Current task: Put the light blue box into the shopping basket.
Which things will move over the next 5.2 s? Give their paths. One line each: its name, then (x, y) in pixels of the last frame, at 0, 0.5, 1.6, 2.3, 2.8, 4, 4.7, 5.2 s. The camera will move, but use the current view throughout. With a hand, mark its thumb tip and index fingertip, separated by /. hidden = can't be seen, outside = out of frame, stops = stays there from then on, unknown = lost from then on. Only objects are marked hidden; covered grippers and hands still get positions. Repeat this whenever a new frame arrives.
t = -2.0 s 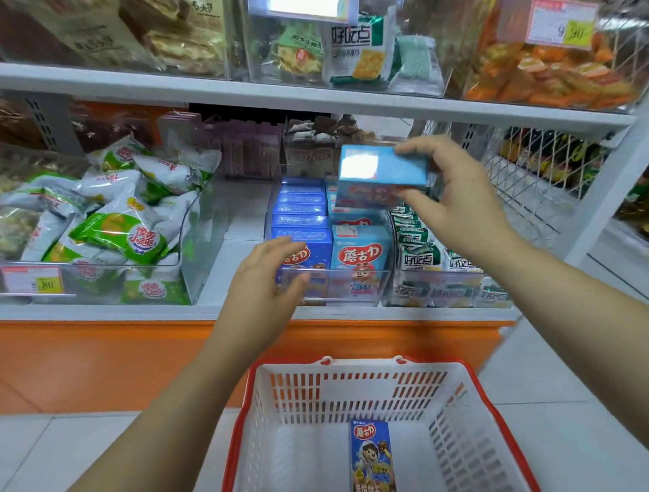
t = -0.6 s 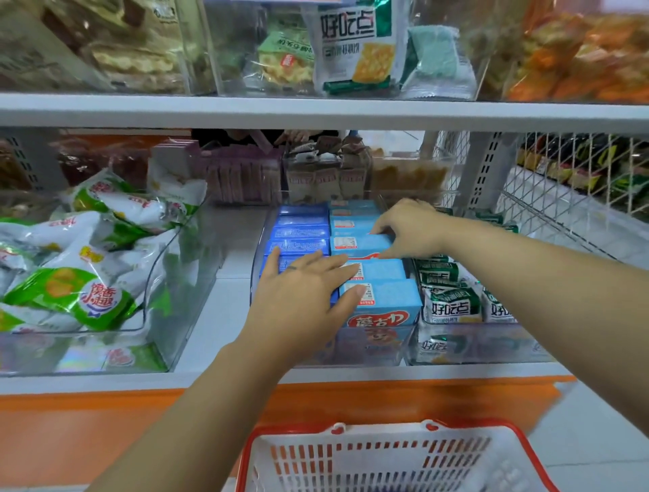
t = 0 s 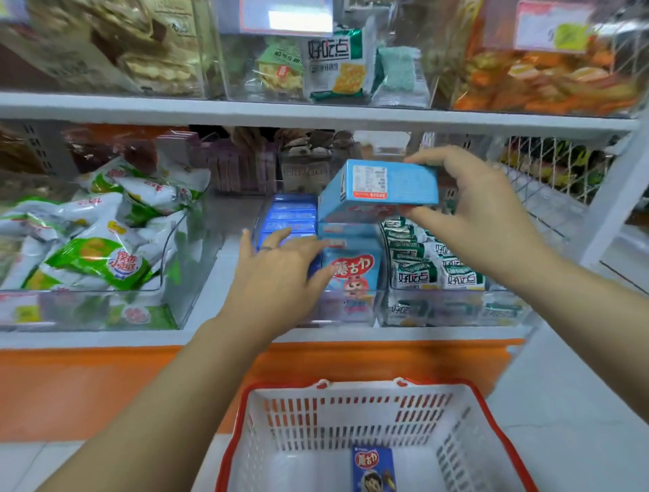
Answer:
light blue biscuit box: (379, 191) (362, 301) (338, 324) (350, 325) (339, 328) (347, 206) (349, 226) (349, 226)
light blue biscuit box: (340, 215) (340, 215) (340, 215) (340, 215) (340, 215) hidden (341, 214) (352, 195)
left hand: (332, 260)/(328, 233) (340, 316)/(339, 261) (284, 293)/(299, 292) (287, 299)/(301, 308) (298, 306)/(284, 284) (320, 233)/(308, 187) (348, 258)/(343, 225) (350, 251)/(341, 223)
right hand: (399, 207)/(398, 163) (378, 317)/(379, 265) (375, 336)/(361, 279) (380, 290)/(357, 298) (369, 317)/(351, 282) (355, 201)/(348, 182) (346, 218)/(348, 202) (362, 195)/(365, 170)

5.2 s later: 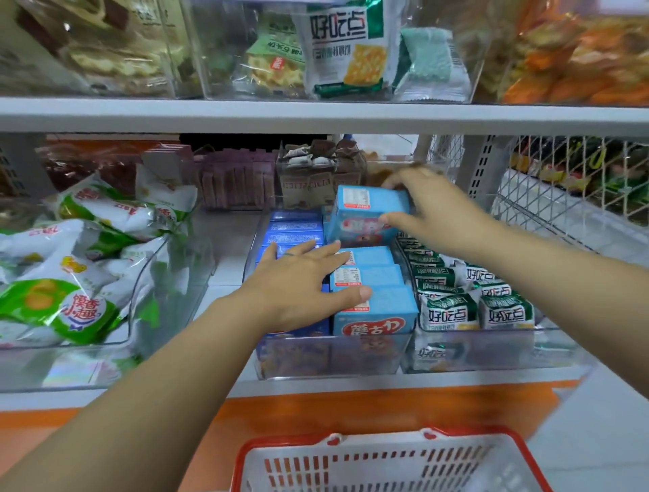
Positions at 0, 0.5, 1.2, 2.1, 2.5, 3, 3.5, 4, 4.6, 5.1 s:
light blue biscuit box: (366, 215) (477, 270) outside outside outside outside outside outside (461, 443) (415, 207)
left hand: (369, 288)/(354, 249) (416, 347)/(373, 256) outside/(470, 463) outside/(470, 464) outside/(402, 437) outside/(435, 448) outside outside/(445, 455) (403, 444)/(381, 404) (338, 282)/(334, 258)
right hand: (379, 214)/(381, 184) (559, 308)/(564, 242) outside/(537, 469) outside/(533, 453) outside/(536, 473) outside/(483, 478) outside/(502, 467) outside/(513, 471) (531, 463)/(514, 407) (449, 232)/(460, 180)

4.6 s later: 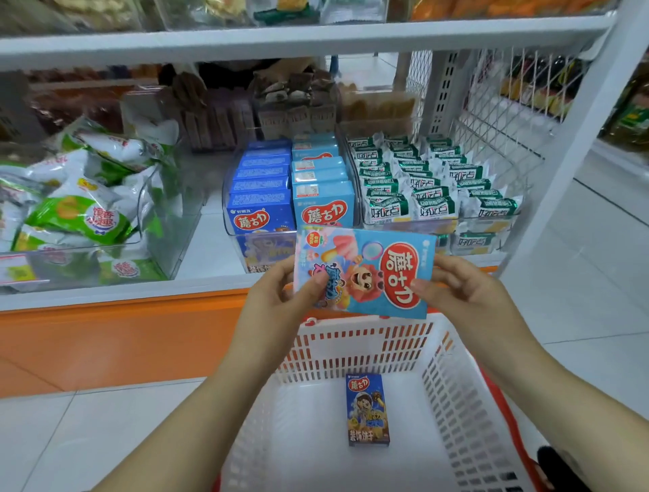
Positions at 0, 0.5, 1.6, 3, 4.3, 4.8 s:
light blue biscuit box: (364, 272) (339, 116) (315, 157) stops
light blue biscuit box: (315, 152) hidden (313, 152) (376, 310) (370, 315) (350, 311)
left hand: (327, 274)/(320, 261) (289, 182)/(291, 169) (316, 187)/(310, 158) (358, 309)/(357, 265) (347, 333)/(351, 284) (333, 298)/(341, 305)
right hand: (410, 283)/(409, 256) (372, 138)/(380, 94) (322, 148)/(317, 136) (377, 316)/(383, 251) (422, 288)/(416, 254) (383, 338)/(369, 288)

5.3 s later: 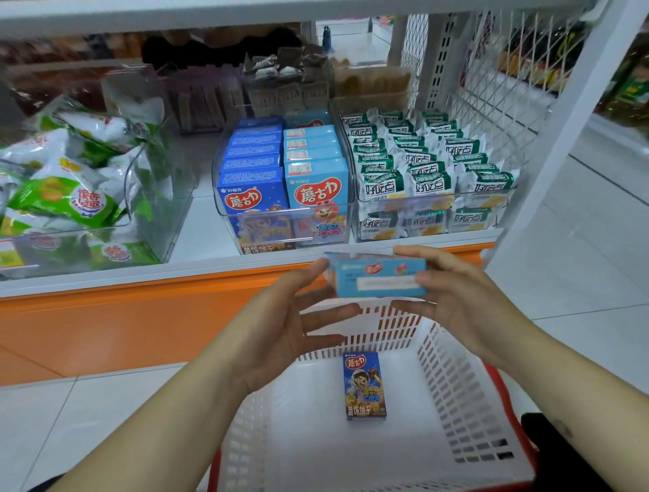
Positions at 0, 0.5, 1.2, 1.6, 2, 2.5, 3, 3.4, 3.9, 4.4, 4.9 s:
light blue biscuit box: (375, 275) (368, 278) (358, 223) (328, 67) (309, 90) (308, 125) stops
light blue biscuit box: (306, 120) (306, 120) (306, 120) (306, 119) (305, 118) (304, 117) (312, 115) (334, 92) (378, 210) (366, 281) (385, 295)
left hand: (326, 268)/(348, 263) (329, 272)/(341, 253) (327, 237)/(328, 183) (256, 125)/(265, 91) (261, 114)/(271, 93) (310, 144)/(308, 127) (308, 144)/(303, 124) (312, 130)/(291, 123) (359, 245)/(353, 183) (336, 290)/(340, 254) (384, 301)/(379, 245)
right hand: (399, 277)/(391, 252) (420, 297)/(387, 259) (405, 218)/(391, 196) (353, 96)/(365, 45) (323, 96)/(327, 68) (310, 109)/(309, 104) (311, 112)/(314, 98) (357, 96)/(347, 61) (397, 230)/(390, 174) (395, 301)/(387, 251) (404, 308)/(389, 273)

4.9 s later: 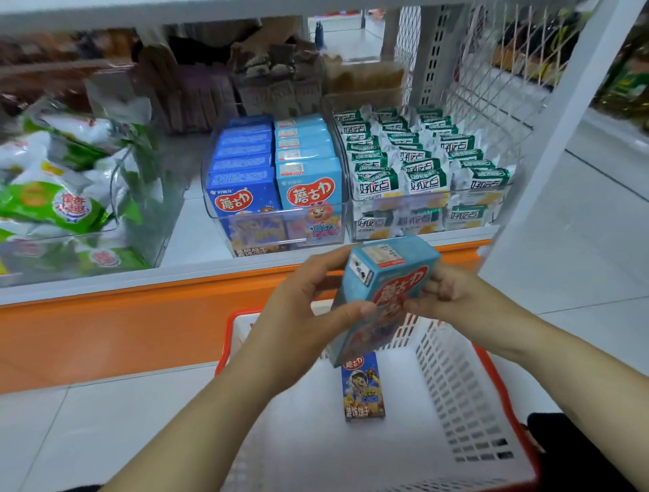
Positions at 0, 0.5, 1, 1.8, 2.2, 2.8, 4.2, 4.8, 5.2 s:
light blue biscuit box: (381, 296) (348, 290) (347, 309) (352, 297) (345, 287) (364, 262) (304, 87) (291, 115) (299, 114)
left hand: (380, 305)/(374, 246) (329, 280)/(329, 267) (321, 282)/(341, 309) (338, 284)/(310, 274) (315, 266)/(325, 280) (335, 275)/(332, 238) (264, 153)/(257, 136) (264, 147)/(269, 139) (292, 151)/(294, 136)
right hand: (401, 310)/(385, 274) (388, 278)/(368, 258) (398, 297)/(376, 270) (395, 298)/(374, 285) (371, 328)/(362, 280) (407, 277)/(379, 261) (332, 103)/(319, 65) (303, 109)/(298, 103) (320, 120)/(316, 111)

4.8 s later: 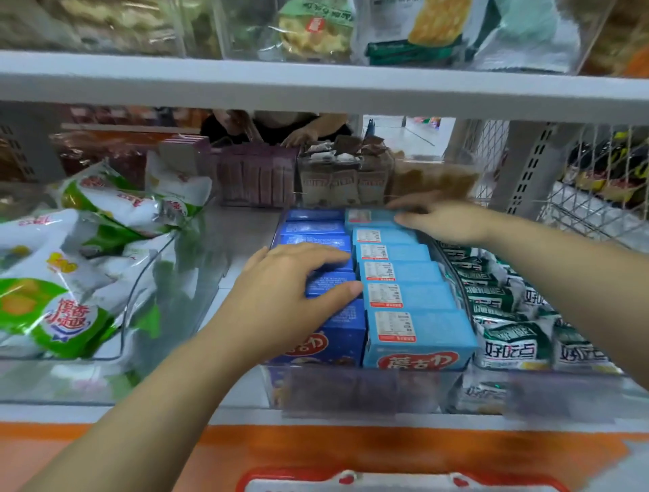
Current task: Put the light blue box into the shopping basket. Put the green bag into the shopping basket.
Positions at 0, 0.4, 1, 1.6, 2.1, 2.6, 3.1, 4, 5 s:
green and white cracker packet: (513, 348) (513, 348) (513, 348) outside outside outside outside outside outside
left hand: (364, 281)/(354, 253) (410, 295)/(399, 262) (449, 340)/(448, 291) outside outside outside outside outside (595, 489)/(531, 415)
right hand: (391, 214)/(381, 204) (420, 234)/(408, 218) (505, 346)/(480, 304) outside outside outside outside outside (574, 478)/(555, 409)

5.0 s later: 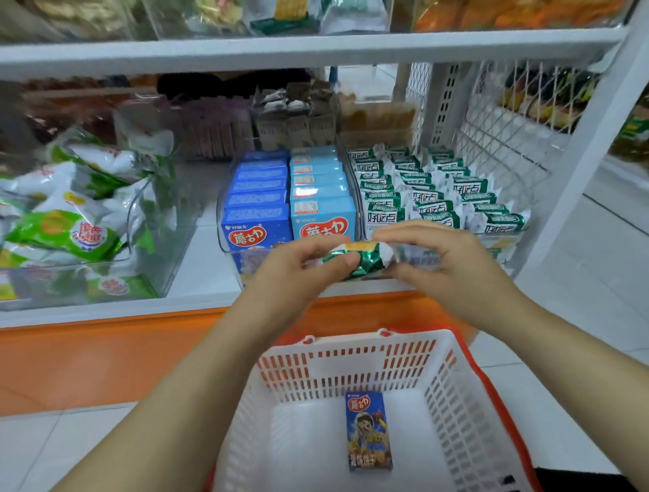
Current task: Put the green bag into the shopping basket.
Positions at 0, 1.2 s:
green and white cracker packet: (359, 260) (324, 191)
green and white cracker packet: (384, 216) (415, 289)
left hand: (365, 252)/(362, 241) (401, 277)/(398, 276)
right hand: (380, 266)/(366, 231) (412, 309)/(410, 284)

